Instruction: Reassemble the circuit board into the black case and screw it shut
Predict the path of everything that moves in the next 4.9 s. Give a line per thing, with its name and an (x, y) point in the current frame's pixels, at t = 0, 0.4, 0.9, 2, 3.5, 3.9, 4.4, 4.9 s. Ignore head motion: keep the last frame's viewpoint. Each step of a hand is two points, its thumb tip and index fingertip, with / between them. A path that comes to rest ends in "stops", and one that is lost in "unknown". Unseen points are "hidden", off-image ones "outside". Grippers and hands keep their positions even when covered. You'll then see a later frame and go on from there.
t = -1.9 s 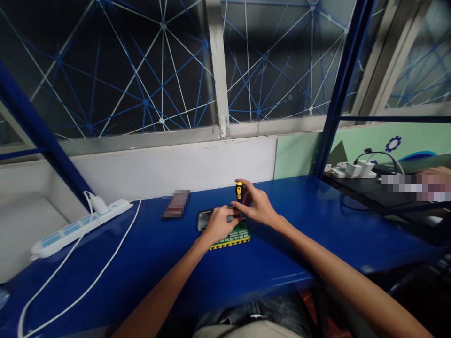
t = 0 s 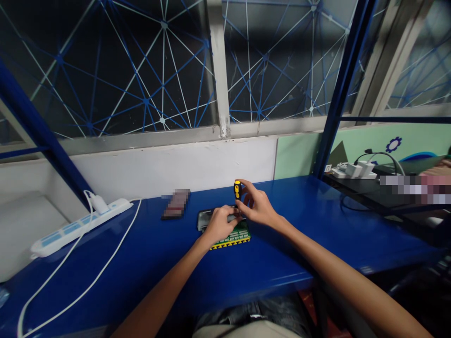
yellow and black screwdriver: (238, 195) (240, 197) (239, 197) (252, 192) (252, 190) stops
right hand: (240, 203)/(236, 181) (234, 207)/(235, 182) (236, 204)/(235, 182) (243, 192)/(251, 189) (246, 189)/(251, 188) (245, 187)/(249, 182) stops

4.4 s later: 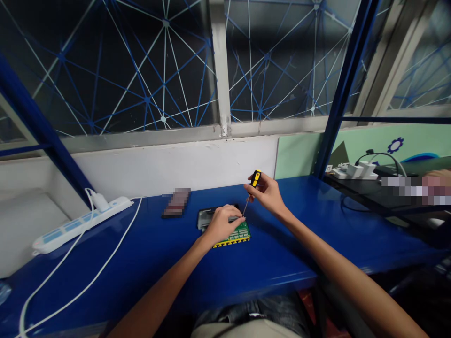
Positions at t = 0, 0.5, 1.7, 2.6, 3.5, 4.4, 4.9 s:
yellow and black screwdriver: (253, 187) (254, 186) (243, 190) (225, 202) stops
left hand: (245, 218)/(245, 221) (244, 217)/(245, 221) (241, 218)/(244, 216) (230, 228)/(232, 228) stops
right hand: (245, 186)/(249, 181) (246, 186)/(250, 180) (234, 194)/(237, 185) (216, 207)/(221, 204) (224, 211)/(220, 190) stops

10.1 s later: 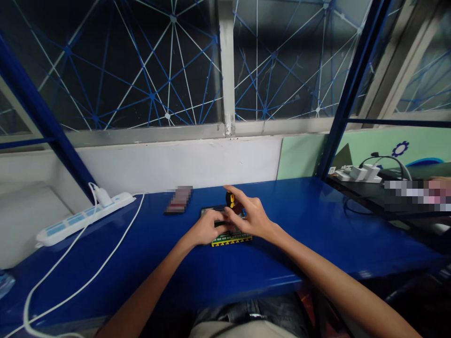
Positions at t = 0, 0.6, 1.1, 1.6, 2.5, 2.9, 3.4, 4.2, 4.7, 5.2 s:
yellow and black screwdriver: (230, 203) (230, 203) (252, 184) (253, 190) (253, 186) (247, 188) (247, 188) (246, 188) (245, 188) (220, 187)
left hand: (236, 227)/(237, 230) (234, 228)/(236, 232) (235, 220)/(239, 217) (234, 220)/(237, 222) (234, 221)/(237, 223) (237, 228)/(239, 225) (237, 225)/(236, 228) (236, 222)/(235, 229) (235, 221)/(235, 224) (222, 216)/(225, 215)
right hand: (230, 211)/(225, 187) (227, 211)/(226, 188) (249, 184)/(252, 167) (250, 189)/(249, 175) (251, 186)/(251, 172) (243, 187)/(247, 173) (242, 188)/(247, 173) (242, 189)/(248, 172) (240, 191)/(246, 172) (216, 192)/(217, 171)

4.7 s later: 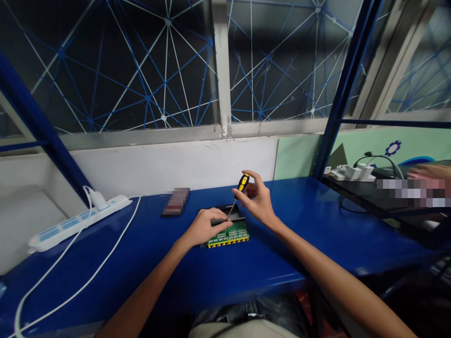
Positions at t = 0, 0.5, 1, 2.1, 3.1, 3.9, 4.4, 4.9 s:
yellow and black screwdriver: (240, 190) (216, 189) (211, 196) stops
left hand: (232, 222)/(232, 225) (218, 217)/(222, 216) (214, 221)/(216, 223) (212, 220)/(212, 225) (212, 219)/(215, 219) stops
right hand: (236, 192)/(242, 173) (211, 194)/(212, 173) (207, 202)/(205, 181) (209, 206)/(204, 182) stops

